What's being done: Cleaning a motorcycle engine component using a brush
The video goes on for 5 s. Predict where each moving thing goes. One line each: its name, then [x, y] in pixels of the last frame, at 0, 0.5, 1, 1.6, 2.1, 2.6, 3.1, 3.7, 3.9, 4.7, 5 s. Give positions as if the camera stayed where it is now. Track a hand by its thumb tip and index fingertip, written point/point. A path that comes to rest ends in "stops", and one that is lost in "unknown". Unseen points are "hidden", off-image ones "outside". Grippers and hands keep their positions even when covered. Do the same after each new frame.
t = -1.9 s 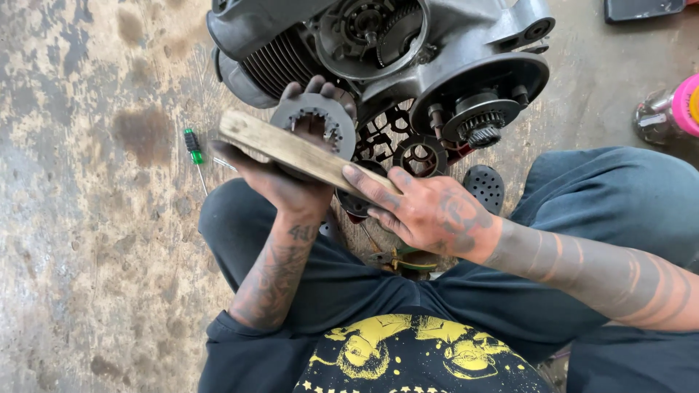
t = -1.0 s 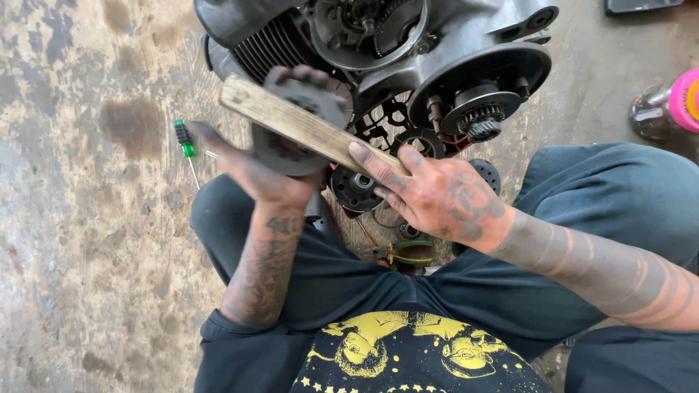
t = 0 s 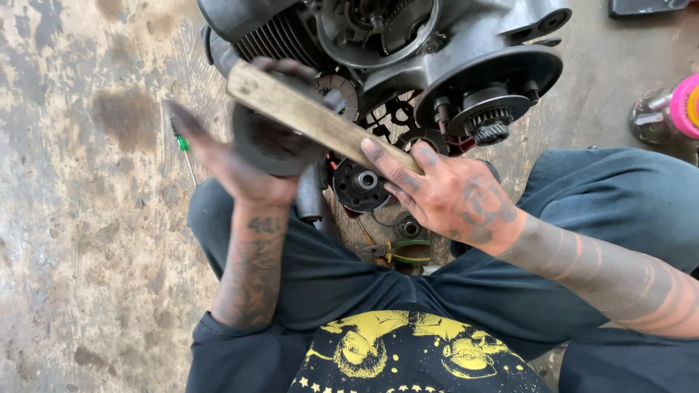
wooden wire brush: [321, 123] [319, 110] [324, 108] [332, 100] [332, 99] [332, 112] [335, 104] [340, 90] [344, 93] [343, 89] [341, 102]
toothed metal clutch plate: [282, 124] [305, 135] [267, 117] [309, 135] [288, 124] [261, 117] [297, 127] [293, 118] [321, 135] [309, 131] [297, 124]
left hand: [168, 115]/[267, 63] [186, 107]/[295, 75] [169, 110]/[261, 53] [208, 109]/[309, 66] [189, 105]/[271, 50] [165, 110]/[237, 52] [199, 112]/[264, 57] [195, 110]/[216, 74] [230, 110]/[292, 76] [213, 104]/[263, 64] [208, 102]/[258, 71]
right hand: [392, 179]/[366, 137] [395, 174]/[368, 131] [399, 172]/[373, 127] [404, 167]/[378, 118] [402, 167]/[381, 119] [401, 172]/[374, 127] [405, 168]/[381, 121] [412, 161]/[387, 113] [414, 158]/[388, 111] [417, 155]/[388, 108] [405, 166]/[383, 119]

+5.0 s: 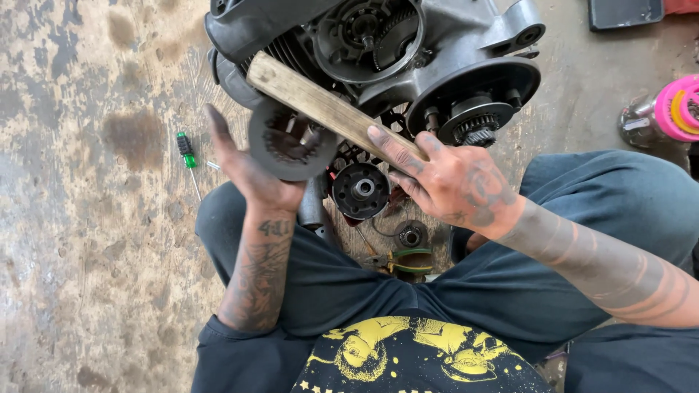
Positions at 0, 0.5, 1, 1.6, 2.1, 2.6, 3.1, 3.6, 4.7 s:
wooden wire brush: [333, 114] [329, 125] [328, 129] [322, 139] [352, 111] [341, 145] [348, 124] [330, 161] [326, 155]
toothed metal clutch plate: [294, 135] [319, 146] [338, 150] [270, 128] [338, 146] [326, 142] [309, 135] [308, 129] [313, 120]
left hand: [212, 116]/[258, 89] [230, 116]/[317, 93] [244, 123]/[332, 97] [176, 141]/[252, 77] [252, 130]/[306, 104] [236, 130]/[306, 94] [217, 140]/[281, 84] [213, 142]/[291, 77] [213, 138]/[290, 96]
right hand: [395, 170]/[372, 126] [390, 178]/[364, 136] [385, 180]/[362, 138] [381, 191]/[362, 145] [409, 167]/[389, 113] [390, 178]/[370, 140] [396, 167]/[383, 126] [382, 188]/[366, 148] [384, 180]/[367, 141]

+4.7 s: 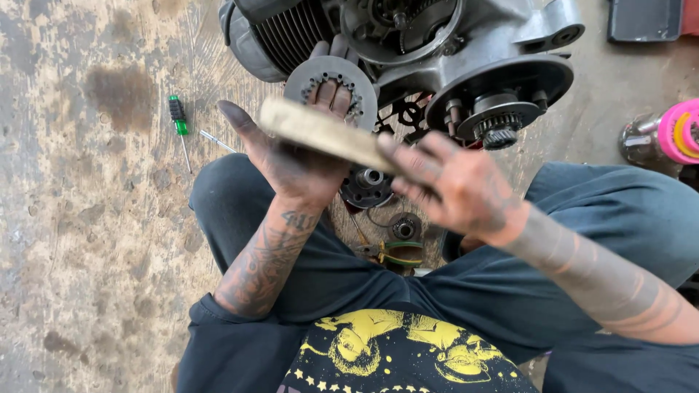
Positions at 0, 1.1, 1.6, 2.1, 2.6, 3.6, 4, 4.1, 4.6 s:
wooden wire brush: [341, 141] [363, 109] [372, 99] [344, 145] [385, 89] [341, 156] [352, 134] [353, 121] [340, 137]
toothed metal clutch plate: [331, 102] [344, 116] [347, 119] [348, 114] [352, 120] [338, 110] [319, 105] [349, 119] [352, 118]
left hand: [223, 109]/[309, 73] [239, 110]/[324, 60] [243, 107]/[337, 63] [239, 105]/[339, 58] [242, 105]/[345, 63] [228, 108]/[321, 61] [212, 110]/[306, 46] [237, 110]/[333, 57] [232, 117]/[330, 54]
right hand: [399, 172]/[387, 130] [417, 154]/[410, 109] [417, 155]/[409, 112] [402, 175]/[391, 133] [428, 146]/[423, 100] [392, 183]/[384, 143] [403, 173]/[390, 132] [403, 169]/[391, 127] [395, 184]/[382, 142]

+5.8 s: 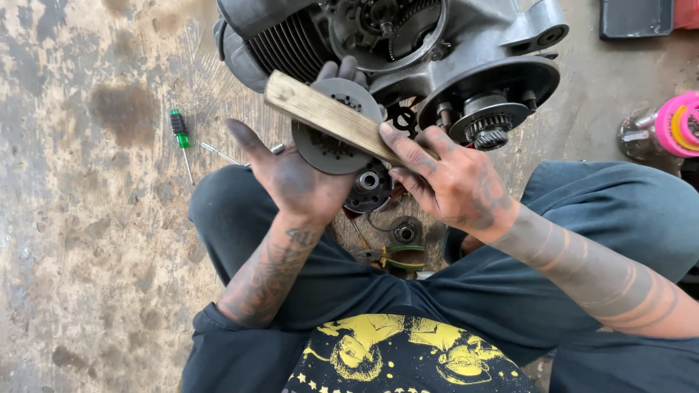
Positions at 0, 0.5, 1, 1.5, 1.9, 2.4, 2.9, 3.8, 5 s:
wooden wire brush: [345, 122] [363, 95] [364, 91] [362, 96] [360, 104] [365, 93] [350, 111] [351, 111] [333, 133]
toothed metal clutch plate: [337, 126] [334, 126] [301, 109] [336, 126] [335, 133] [334, 133] [303, 113] [346, 126] [331, 110]
left hand: [216, 125]/[316, 60] [221, 124]/[307, 65] [191, 117]/[286, 52] [224, 112]/[316, 55] [231, 113]/[318, 61] [230, 111]/[315, 65] [209, 98]/[297, 45] [233, 108]/[334, 55] [197, 114]/[304, 38]
right hand: [398, 169]/[384, 127] [414, 149]/[407, 103] [417, 147]/[408, 97] [416, 149]/[405, 101] [417, 156]/[404, 106] [416, 150]/[408, 99] [412, 161]/[394, 114] [405, 159]/[392, 112] [390, 178]/[373, 135]

